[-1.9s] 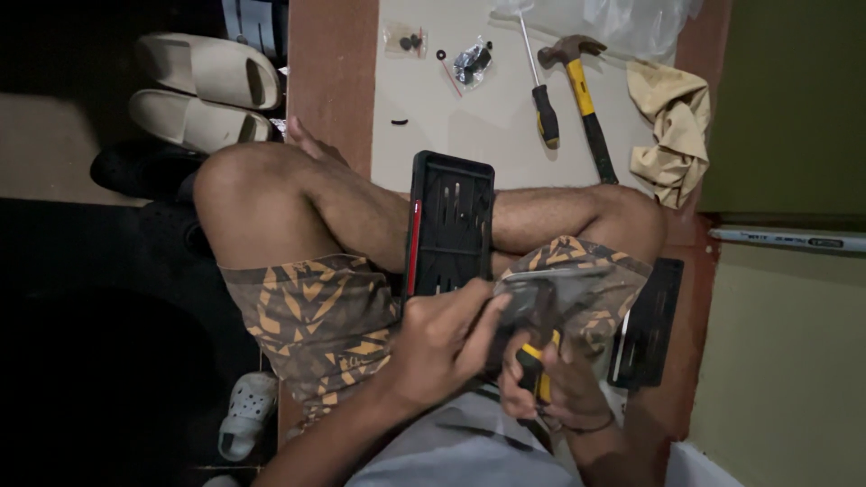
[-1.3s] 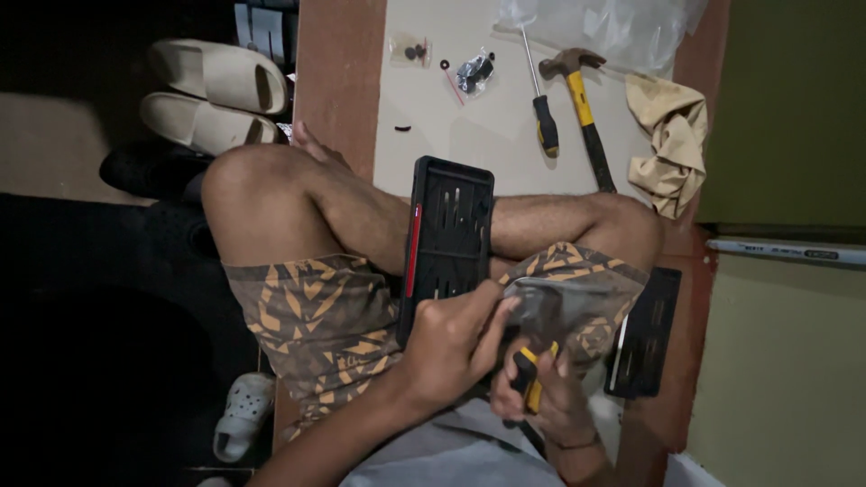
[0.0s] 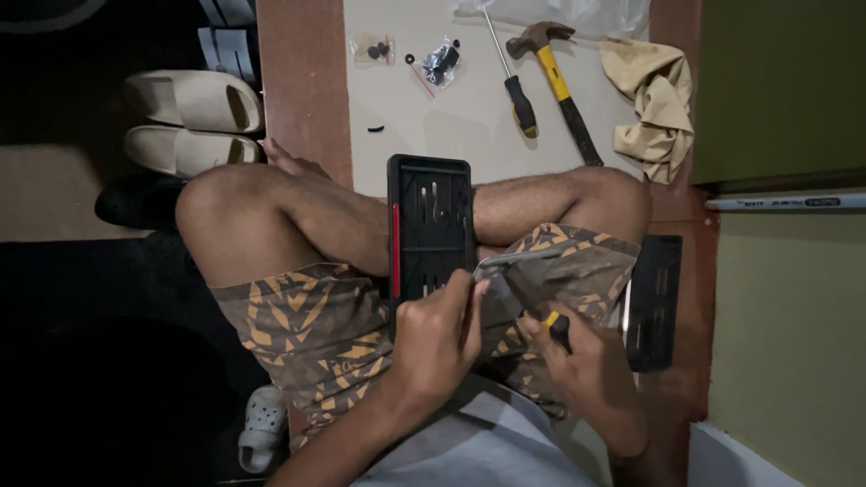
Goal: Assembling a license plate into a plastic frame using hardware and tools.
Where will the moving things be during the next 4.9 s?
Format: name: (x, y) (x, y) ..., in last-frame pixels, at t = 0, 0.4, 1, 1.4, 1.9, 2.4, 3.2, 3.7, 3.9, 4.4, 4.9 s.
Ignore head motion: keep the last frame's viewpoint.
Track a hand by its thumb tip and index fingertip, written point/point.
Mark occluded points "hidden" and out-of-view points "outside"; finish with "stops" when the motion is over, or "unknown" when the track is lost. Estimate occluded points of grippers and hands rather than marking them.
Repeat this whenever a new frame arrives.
white license plate: (517, 291) (474, 292) (447, 304) (452, 305) (527, 332) (487, 295) (516, 304) (489, 286) (458, 280) (440, 317) (417, 305)
yellow and black pliers: (547, 317) (586, 287) (511, 105) (602, 139) (658, 330) (551, 347) (596, 357) (564, 312) (524, 281) (503, 195) (533, 177)
left hand: (483, 287)/(468, 300) (444, 267)/(434, 278) (387, 265)/(389, 281) (405, 276)/(406, 291) (489, 380)/(541, 338) (478, 373)/(506, 236) (514, 393)/(529, 254) (501, 362)/(503, 239) (474, 334)/(472, 233) (429, 262)/(479, 254) (381, 237)/(473, 225)
right hand: (527, 319)/(537, 308) (583, 290)/(563, 280) (505, 111)/(508, 123) (593, 154)/(560, 146) (640, 369)/(608, 325) (571, 377)/(549, 328) (622, 387)/(621, 393) (548, 342)/(544, 331) (528, 306)/(541, 291) (531, 171)/(536, 168) (530, 176)/(560, 162)

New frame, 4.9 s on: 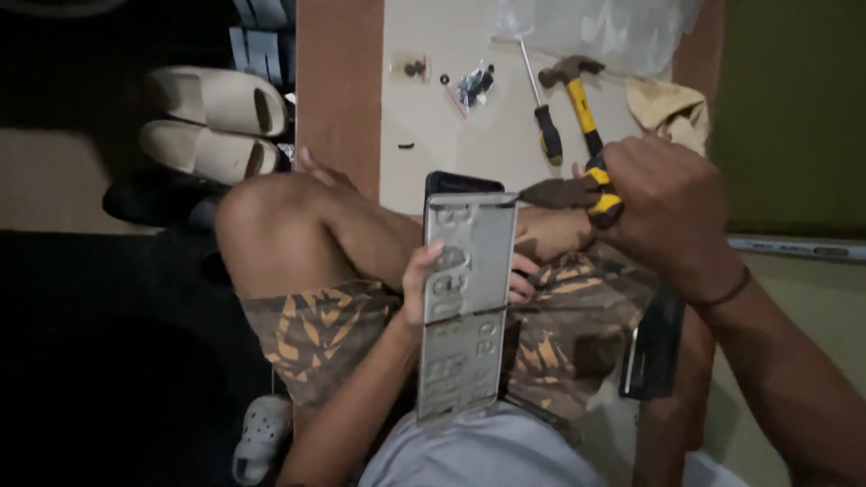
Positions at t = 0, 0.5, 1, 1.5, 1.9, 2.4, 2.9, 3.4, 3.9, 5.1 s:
white license plate: (464, 308) (364, 308) (346, 290) (362, 259) (399, 216) (390, 212) (385, 216) (352, 230) (344, 233) (567, 271)
black plastic plate frame with red strip: (460, 183) (460, 183) (460, 183) (460, 183) (460, 183) (460, 183) (460, 183) (460, 183) (460, 183) (471, 263)
yellow and black pliers: (585, 193) (496, 148) (453, 153) (457, 141) (468, 140) (498, 125) (520, 134) (528, 128) stops
small curved black strip: (506, 204) (448, 134) (405, 146) (410, 127) (409, 122) (409, 113) (409, 113) (404, 131) hidden (364, 116)
left hand: (437, 242)/(518, 236) (304, 278)/(420, 229) (275, 262)/(396, 219) (305, 218)/(394, 179) (364, 145)/(416, 130) (351, 152)/(400, 132) (345, 159)/(392, 132) (295, 180)/(369, 149) (254, 190)/(357, 140) (456, 203)/(417, 177)
right hand: (584, 192)/(616, 181) (503, 158)/(512, 150) (468, 157)/(468, 141) (473, 148)/(473, 144) (483, 146)/(482, 133) (507, 141)/(513, 133) (499, 116)/(508, 98) (414, 142)/(407, 135) (374, 138)/(372, 136) (568, 315)/(516, 277)

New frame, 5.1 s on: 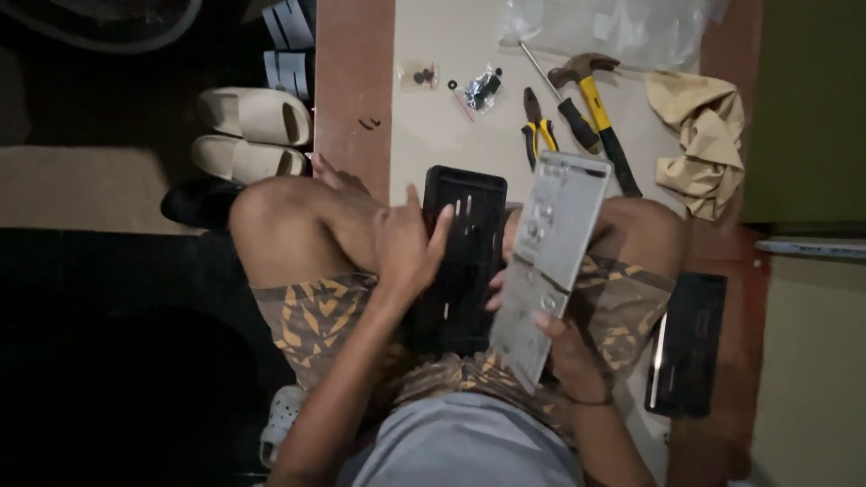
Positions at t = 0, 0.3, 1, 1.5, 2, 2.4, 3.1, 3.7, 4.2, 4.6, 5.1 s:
white license plate: (548, 268) (514, 238) (491, 223) (447, 216) (445, 226) (464, 212) (422, 224) (425, 220) (425, 222) (418, 218) (456, 219)
black plastic plate frame with red strip: (460, 260) (457, 277) (427, 231) (433, 261) (431, 261) (413, 228) (439, 212) (430, 220) (428, 222) (420, 221) (455, 223)
left hand: (444, 201)/(408, 176) (435, 208)/(427, 217) (378, 200)/(420, 184) (380, 215)/(424, 195) (371, 219)/(417, 197) (370, 221)/(405, 198) (364, 227)/(406, 203) (362, 228)/(391, 202) (373, 229)/(392, 210) (341, 229)/(342, 201) (372, 250)/(338, 191)
right hand: (543, 311)/(502, 273) (496, 301)/(569, 242) (480, 288)/(568, 218) (445, 274)/(514, 204) (455, 274)/(501, 214) (469, 299)/(526, 193) (429, 295)/(452, 215) (424, 274)/(484, 210) (423, 277)/(474, 212) (501, 263)/(538, 227) (546, 248)/(554, 209)

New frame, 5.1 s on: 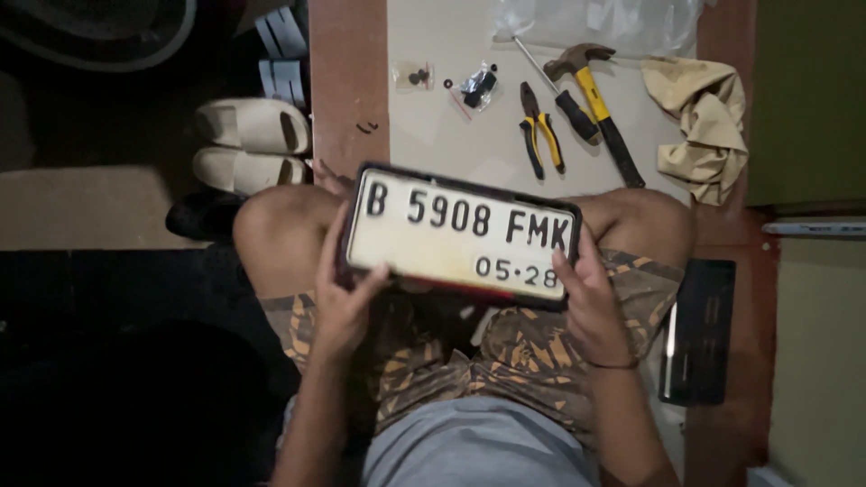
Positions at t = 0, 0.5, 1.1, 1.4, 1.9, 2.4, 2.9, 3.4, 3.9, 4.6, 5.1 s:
white license plate: (460, 234) (476, 274) (482, 225) (486, 192) (485, 189) (476, 194) (474, 218) (474, 248) (466, 253) (470, 261) (462, 283)
black plastic plate frame with red strip: (460, 237) (476, 277) (482, 229) (487, 195) (485, 192) (476, 198) (472, 220) (470, 248) (463, 254) (467, 260) (461, 282)
left hand: (378, 270)/(343, 213) (400, 333)/(361, 223) (409, 275)/(365, 182) (414, 244)/(363, 142) (441, 242)/(431, 218) (464, 247)/(454, 228) (452, 231)/(434, 196) (444, 224)/(454, 214) (440, 222)/(450, 217) (439, 217)/(452, 219) (428, 209)/(446, 209)
right hand: (553, 258)/(559, 217) (556, 314)/(583, 213) (563, 270)/(593, 173) (574, 240)/(610, 151) (566, 255)/(622, 154) (555, 257)/(608, 179) (544, 264)/(557, 230) (504, 208)/(501, 192) (473, 204)/(490, 193) (476, 213)/(494, 204) (480, 235)/(489, 231)

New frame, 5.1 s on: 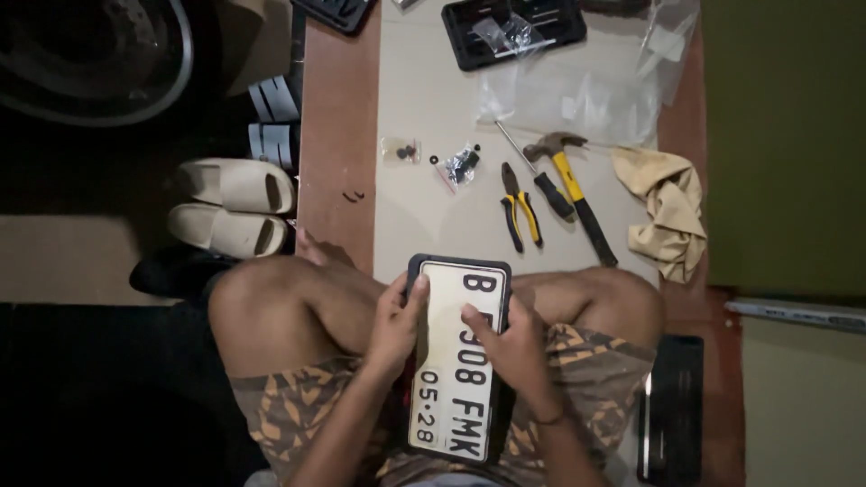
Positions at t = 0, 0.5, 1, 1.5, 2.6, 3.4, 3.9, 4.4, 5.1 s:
small clear bag of black clips: (460, 166) (446, 153) (464, 166) (454, 242) (450, 240) (454, 242) (449, 240) (454, 237) (437, 191)
left hand: (421, 275)/(437, 273) (420, 262)/(434, 267) (443, 275)/(429, 269) (446, 255)/(431, 228) (460, 272)/(453, 246) (448, 260)/(449, 251) (445, 258)/(436, 262) (455, 259)/(415, 195) (419, 204)/(425, 170)
right hand: (472, 303)/(480, 298) (462, 171)/(455, 141) (461, 184)/(455, 165) (465, 261)/(464, 227) (463, 257)/(467, 257) (459, 255)/(458, 255) (452, 251)/(455, 254) (473, 238)/(490, 230) (456, 195)/(455, 188)

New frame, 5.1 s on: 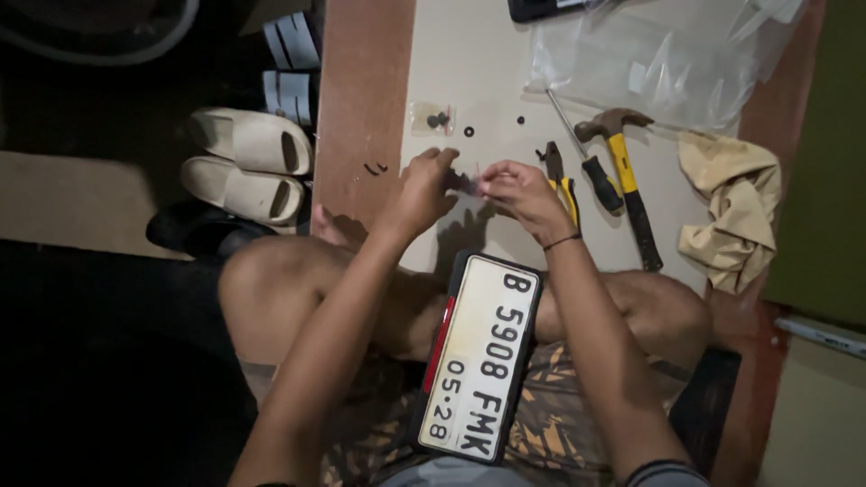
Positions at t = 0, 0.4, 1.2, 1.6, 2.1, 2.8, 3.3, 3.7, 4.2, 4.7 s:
small clear bag of bolts: (434, 119) (434, 119) (434, 119) (434, 119) (434, 119) (434, 119) (440, 115) (444, 112) (453, 130) (455, 164)
black plastic clip: hidden hidden hidden hidden (473, 187) (493, 182) (493, 182) (493, 182) hidden hidden
left hand: (445, 198)/(453, 161) (439, 197)/(442, 167) (450, 181)/(447, 171) (443, 180)/(441, 173) (446, 180)/(448, 176) (433, 162)/(421, 153) (446, 123)/(449, 95) (444, 119)/(449, 103) (465, 131)/(460, 120) (467, 176)/(453, 135)
right hand: (484, 189)/(484, 181) (480, 189)/(478, 181) (474, 186)/(468, 182) (487, 192)/(487, 180) (480, 190)/(483, 183) (515, 130)/(516, 113) (481, 132)/(477, 117) (477, 134)/(479, 127) (469, 134)/(466, 120) (472, 140)/(469, 136)

